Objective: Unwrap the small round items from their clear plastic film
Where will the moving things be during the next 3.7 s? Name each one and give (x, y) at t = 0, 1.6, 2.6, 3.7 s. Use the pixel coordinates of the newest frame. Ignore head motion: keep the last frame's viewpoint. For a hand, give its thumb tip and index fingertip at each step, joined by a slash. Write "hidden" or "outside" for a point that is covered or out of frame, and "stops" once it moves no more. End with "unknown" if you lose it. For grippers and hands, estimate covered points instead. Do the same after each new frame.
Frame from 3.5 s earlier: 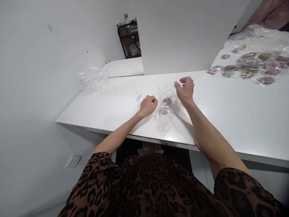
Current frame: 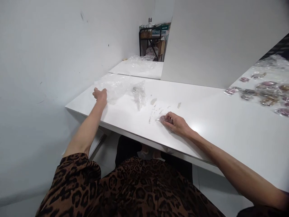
clear plastic film: (113, 88) (101, 56) hidden hidden
clear plastic film: (139, 95) (139, 95) (165, 113) (166, 114)
brown round item: (135, 90) (135, 90) (154, 108) (165, 113)
tan round item: hidden (140, 90) (163, 112) (177, 112)
left hand: (107, 85)/(101, 80) (119, 66)/(119, 66) (143, 99)/(143, 102) (170, 85)/(166, 91)
right hand: (163, 122)/(165, 120) (150, 95)/(154, 90) (184, 113)/(188, 115) (205, 95)/(204, 94)

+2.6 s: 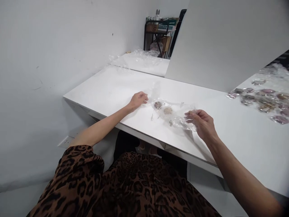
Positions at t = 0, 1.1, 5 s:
clear plastic film: (169, 112) (170, 113) (126, 114)
brown round item: (158, 105) (168, 112) hidden
tan round item: (168, 110) (182, 111) hidden
left hand: (147, 95)/(147, 98) (178, 83)/(173, 88) (127, 84)/(127, 81)
right hand: (189, 112)/(192, 115) (211, 97)/(209, 96) unknown

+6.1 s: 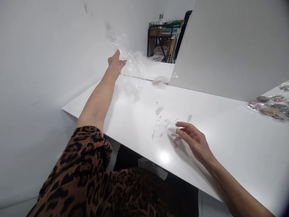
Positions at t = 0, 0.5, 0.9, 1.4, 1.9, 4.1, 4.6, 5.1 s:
clear plastic film: (161, 81) (163, 81) (176, 99) (188, 123) (182, 129) hidden (133, 101) (133, 103)
pink round item: hidden hidden (175, 101) (185, 126) (198, 124) (183, 125) (182, 124) hidden
gold round item: hidden hidden (167, 104) (174, 116) (184, 131) (174, 136) (174, 136) hidden
left hand: (119, 51)/(122, 58) (159, 82)/(160, 78) (167, 97)/(163, 98) (183, 114)/(177, 114) (158, 127)/(160, 128) unknown
right hand: (178, 131)/(176, 125) (175, 132)/(171, 130) (183, 122)/(193, 112) (201, 115)/(199, 118) (210, 109)/(212, 117) (207, 116)/(207, 114) (177, 124)/(180, 118) unknown

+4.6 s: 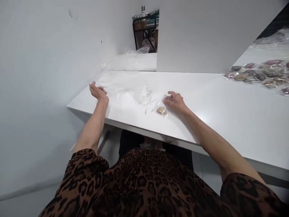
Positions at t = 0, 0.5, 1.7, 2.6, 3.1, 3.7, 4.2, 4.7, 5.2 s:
clear plastic film: (124, 87) (126, 90) (125, 90) (125, 100) (121, 96) (135, 103) (146, 93) (117, 26) hidden
left hand: (88, 85)/(94, 81) (99, 91)/(106, 91) (105, 91)/(108, 90) (109, 93)/(121, 98) (105, 87)/(103, 83) (133, 99)/(133, 99) (143, 102)/(141, 101) (122, 49)/(121, 53) (150, 76)/(148, 71)

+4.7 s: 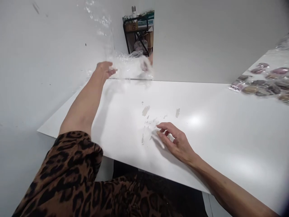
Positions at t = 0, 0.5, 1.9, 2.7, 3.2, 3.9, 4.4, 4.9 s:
clear plastic film: hidden (147, 81) (168, 123) (176, 131) (173, 137) (182, 147) (209, 157) (192, 171)
gray round item: hidden hidden hidden (169, 132) (169, 146) hidden hidden (155, 178)
left hand: (109, 56)/(108, 61) (146, 87)/(143, 80) (139, 121)/(139, 115) (162, 115)/(158, 117) (158, 119)/(151, 121) (154, 148)/(151, 149) (157, 146)/(158, 145) (159, 179)/(165, 186)

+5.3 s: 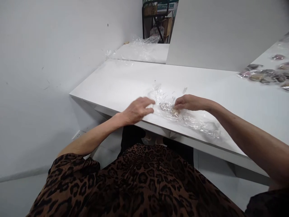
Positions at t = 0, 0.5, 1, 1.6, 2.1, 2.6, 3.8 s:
clear plastic film: (185, 118) (169, 123) (165, 105) (181, 88) (181, 63) (216, 8) hidden
gold round item: (175, 112) hidden hidden (183, 98) (174, 96) (169, 100) hidden
gray round item: (165, 107) hidden hidden (188, 90) (177, 89) hidden hidden
left hand: (149, 108)/(151, 112) (157, 96)/(153, 93) (168, 67)/(167, 56) (176, 45)/(189, 13) (170, 23)/outside outside unknown
right hand: (173, 108)/(177, 111) (162, 113)/(157, 108) (181, 95)/(178, 97) (188, 89)/(187, 91) (205, 76)/(214, 63) (201, 20)/(199, 30) (157, 107)/(157, 103)

